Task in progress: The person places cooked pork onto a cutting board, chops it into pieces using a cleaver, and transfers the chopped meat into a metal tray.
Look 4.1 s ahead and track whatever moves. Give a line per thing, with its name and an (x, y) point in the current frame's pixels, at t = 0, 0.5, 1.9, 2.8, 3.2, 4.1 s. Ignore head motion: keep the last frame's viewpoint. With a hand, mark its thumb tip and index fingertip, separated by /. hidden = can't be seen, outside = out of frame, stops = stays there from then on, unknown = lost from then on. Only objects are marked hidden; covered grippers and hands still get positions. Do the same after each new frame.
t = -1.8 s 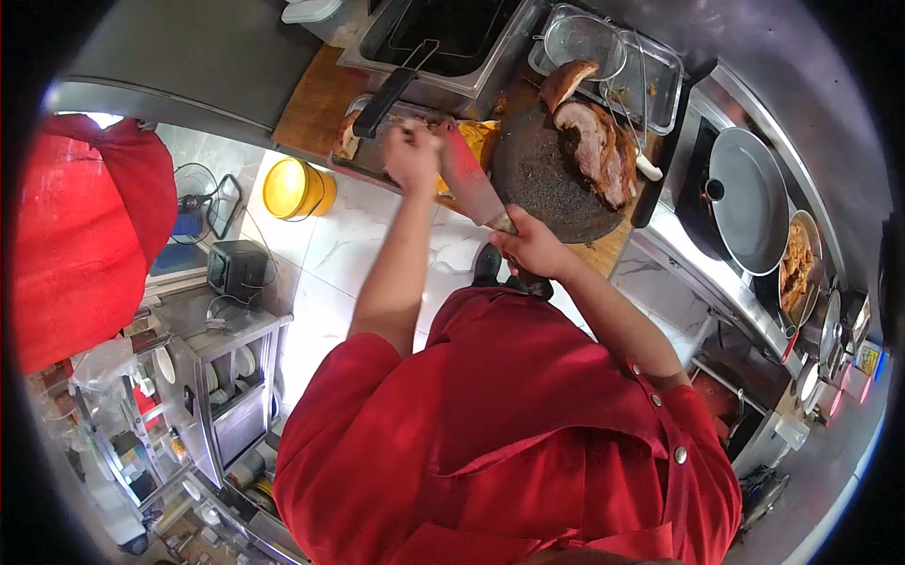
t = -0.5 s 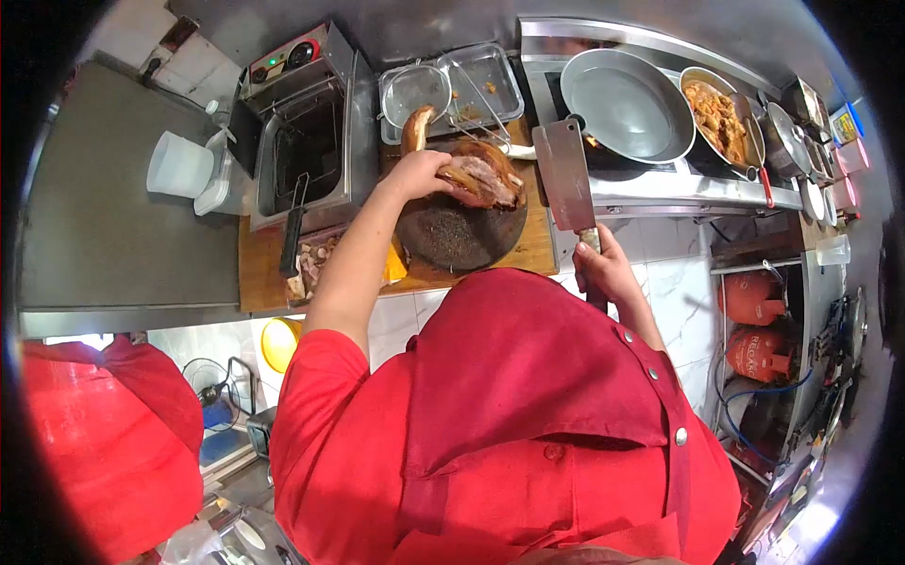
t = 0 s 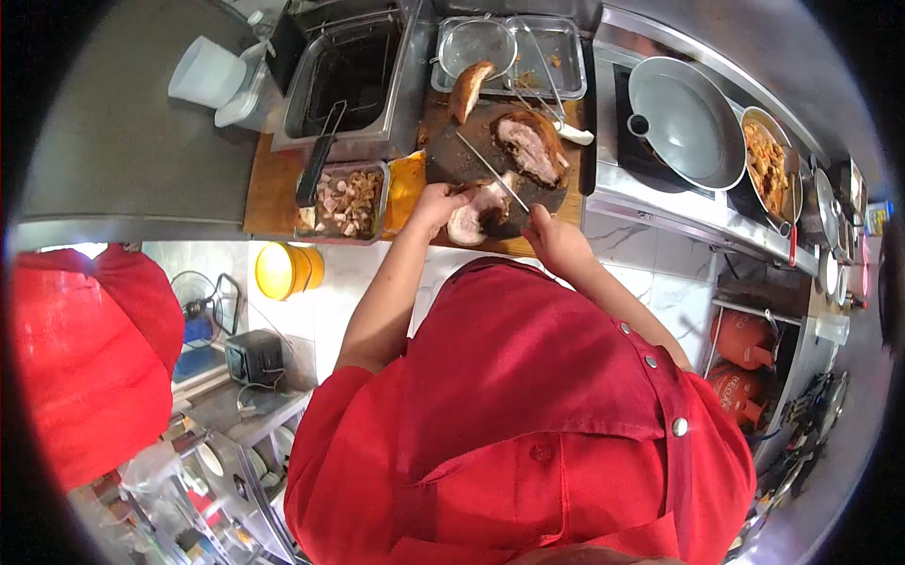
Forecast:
steel cleaver: (498, 177) (493, 139) (467, 151) (513, 213) (484, 189) (475, 181)
curved roast pork slab: (477, 210) (481, 205) (451, 198) (449, 191) (441, 192) (469, 190)
left hand: (472, 196)/(473, 195) (472, 197)/(467, 200) (451, 213)/(451, 218) (441, 196)/(439, 199) (447, 206)/(441, 199) (463, 200)/(445, 192)
right hand: (526, 231)/(536, 221) (514, 211)/(528, 195) (493, 213)/(506, 201) (542, 259)/(554, 246) (518, 236)/(526, 229) (513, 231)/(525, 222)

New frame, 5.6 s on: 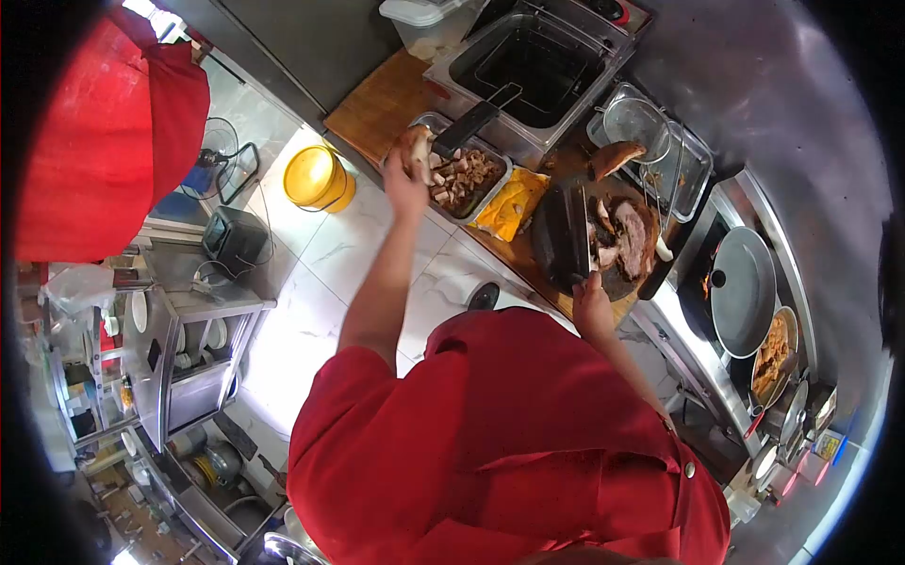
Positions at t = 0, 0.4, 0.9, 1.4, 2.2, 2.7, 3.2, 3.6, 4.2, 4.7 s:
steel cleaver: (581, 240) (582, 238) (634, 234) (665, 270) (605, 246) (596, 246) (592, 239) (588, 234) (603, 226) (631, 282)
chunk of cooked pork: (600, 254) (600, 254) (600, 254) (613, 243) (576, 249) (581, 256) (580, 253) (578, 254) (584, 254) (599, 247)
left hand: (421, 163)/(403, 149) (423, 148)/(401, 127) (561, 241)/(570, 220) (619, 258)/(627, 238) (573, 248)/(571, 224) (574, 253)/(572, 250) (573, 253)/(570, 250) (572, 251)/(570, 247) (565, 260)/(569, 254) (577, 265)/(596, 255)
right hand: (578, 288)/(591, 277) (577, 288)/(589, 281) (614, 289)/(623, 291) (638, 315)/(643, 317) (603, 295)/(612, 291) (588, 300)/(599, 295) (591, 288)/(601, 282) (586, 285)/(598, 280) (597, 288)/(611, 283) (629, 339)/(637, 338)

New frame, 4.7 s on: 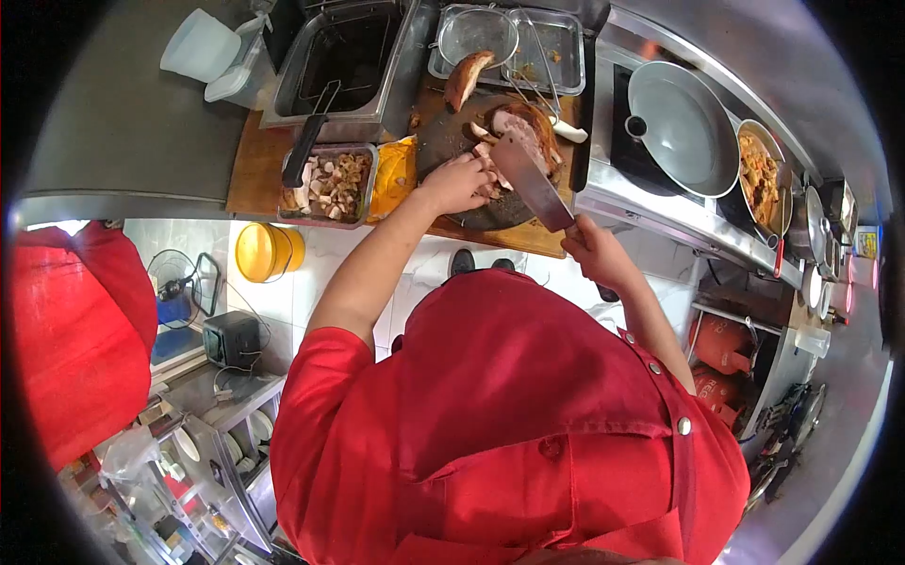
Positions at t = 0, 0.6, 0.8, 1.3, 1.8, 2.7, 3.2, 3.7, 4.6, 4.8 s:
steel cleaver: (534, 185) (513, 189) (523, 207) (478, 133) (472, 142) (486, 142) (548, 217) (513, 213) (587, 172) (592, 184)
chunk of cooked pork: (489, 169) (466, 175) (468, 173) (471, 181) (470, 181) (475, 177) (492, 185) (483, 190) hidden hidden
left hand: (480, 199)/(493, 179) (470, 200)/(464, 163) (477, 193)/(467, 163) (469, 193)/(461, 176) (469, 199)/(459, 185) (475, 207)/(461, 183) (501, 202)/(495, 169) (499, 195)/(486, 172) (475, 143)/(483, 119) (478, 124)/(491, 113)
right hand: (566, 242)/(577, 236) (548, 243)/(559, 236) (557, 256)/(566, 248) (507, 201)/(519, 191) (495, 201)/(509, 193) (511, 200)/(524, 191) (582, 273)/(592, 264) (529, 257)/(529, 252) (587, 233)/(588, 221) (590, 248)/(591, 240)

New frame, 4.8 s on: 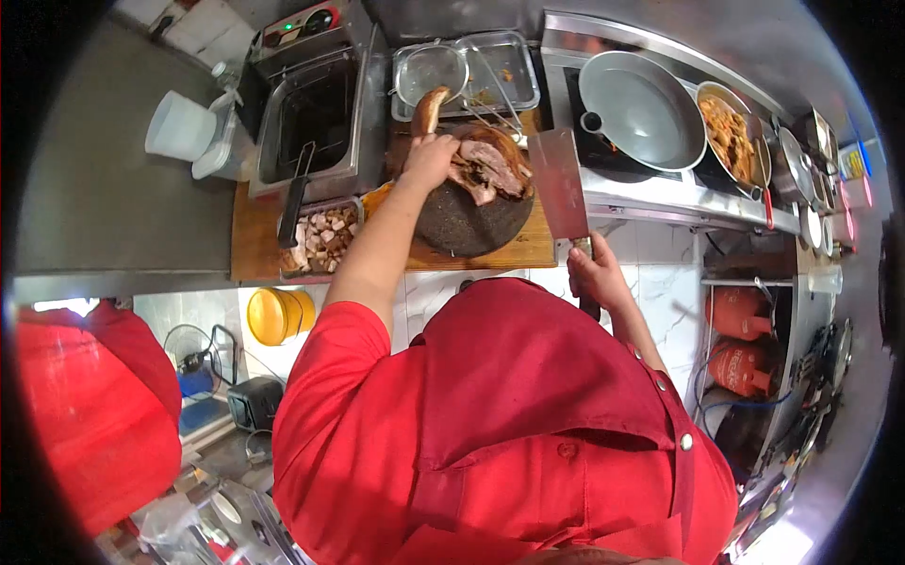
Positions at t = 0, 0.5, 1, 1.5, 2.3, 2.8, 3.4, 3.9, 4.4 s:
steel cleaver: (561, 188) (511, 206) (457, 198) (447, 180) (462, 190) (533, 234) (467, 233) (533, 184) (489, 190)
thin strip of cooked pork: (447, 148) (465, 210) (452, 226) (456, 223) (461, 227) (476, 211) hidden hidden hidden
small piece of cooked pork: (474, 185) (474, 185) (474, 185) (474, 185) (474, 185) (474, 185) (474, 185) (464, 187) (465, 204)
left hand: (447, 158)/(457, 144) (465, 227)/(458, 217) (454, 237)/(453, 232) (452, 238)/(452, 234) (457, 244)/(458, 236) (486, 215)/(473, 203) (351, 209)/(343, 212) (449, 179)/(465, 162) (445, 212)/(447, 194)
right hand: (573, 249)/(573, 242) (538, 259)/(544, 250) (491, 237)/(500, 226) (484, 234)/(494, 224) (494, 243)/(505, 233) (565, 280)/(569, 277) (514, 269)/(506, 263) (553, 239)/(553, 228) (519, 240)/(528, 231)

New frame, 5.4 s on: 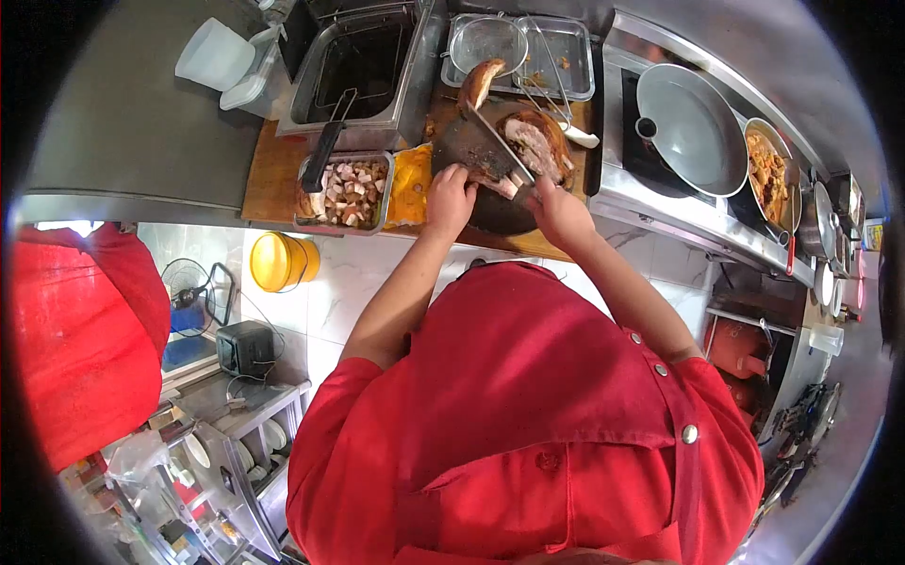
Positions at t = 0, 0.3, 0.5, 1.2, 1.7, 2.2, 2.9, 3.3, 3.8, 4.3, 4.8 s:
steel cleaver: (499, 147) (503, 162) (506, 150) (493, 164) (488, 170) (489, 150) (479, 149) (469, 150) (475, 157) (508, 154) (496, 148)
small piece of cooked pork: (495, 182) (495, 186) (500, 187) (500, 204) (493, 210) (498, 193) (480, 189) (475, 192) (475, 191) (495, 188) (488, 186)
left hand: (474, 184)/(470, 174) (476, 182)/(471, 171) (484, 186)/(481, 175) (491, 219)/(486, 201) (487, 216)/(481, 208) (492, 207)/(485, 204) (465, 189)/(465, 187) (462, 200)/(460, 198) (453, 200)/(450, 184) (490, 201)/(479, 176) (487, 194)/(479, 180)
right hand: (531, 200)/(543, 192) (529, 212)/(540, 205) (531, 202)/(543, 195) (519, 214)/(532, 207) (516, 218)/(529, 210) (517, 204)/(531, 195) (508, 206)/(522, 197) (502, 207)/(515, 197) (505, 213)/(518, 203) (530, 212)/(544, 205) (521, 209)/(535, 202)

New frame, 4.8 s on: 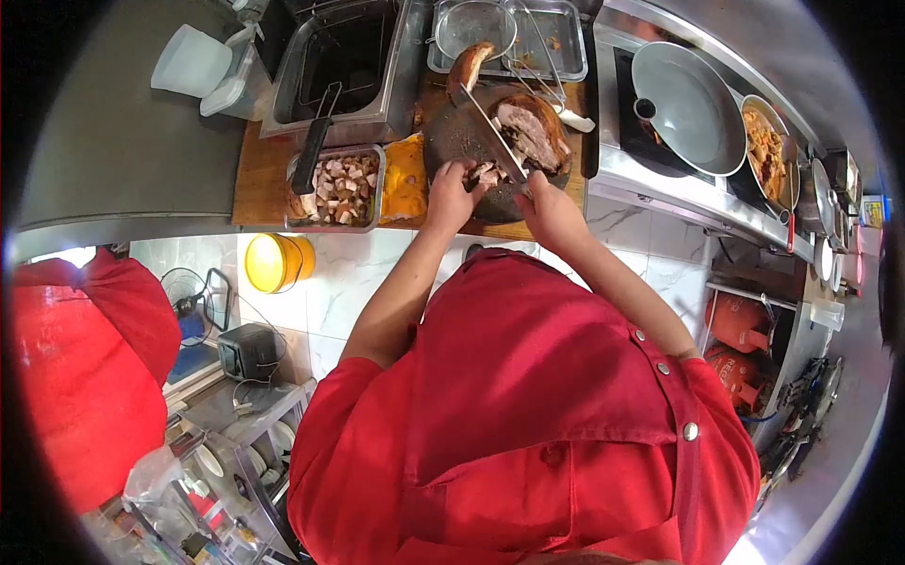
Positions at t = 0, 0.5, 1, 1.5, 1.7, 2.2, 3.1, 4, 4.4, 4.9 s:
steel cleaver: (491, 136) (480, 148) (559, 191) (537, 180) (506, 189) (454, 165) (618, 186) (535, 161) (518, 187) (541, 150)
large roast pork slab: (532, 131) (532, 131) (532, 131) (532, 131) (532, 131) (532, 131) (535, 135) (434, 105) (393, 70) (480, 183)
small piece of cooked pork: (484, 174) (487, 178) (509, 164) (505, 161) (478, 152) hidden hidden hidden hidden hidden
left hand: (483, 183)/(474, 168) (486, 185)/(479, 176) (508, 141)/(506, 122) (522, 169)/(500, 141) (489, 147)/(468, 136) (352, 174)/(327, 168) (523, 137)/(536, 112) (417, 132)/(412, 109) (361, 91)/(364, 66) (469, 172)/(469, 170)
right hand: (520, 197)/(534, 189) (506, 201)/(515, 190) (586, 243)/(598, 237) (555, 230)/(557, 224) (523, 228)/(522, 220) (494, 216)/(500, 205) (611, 250)/(615, 241) (555, 215)/(566, 211) (561, 236)/(572, 227) (565, 195)/(574, 190)

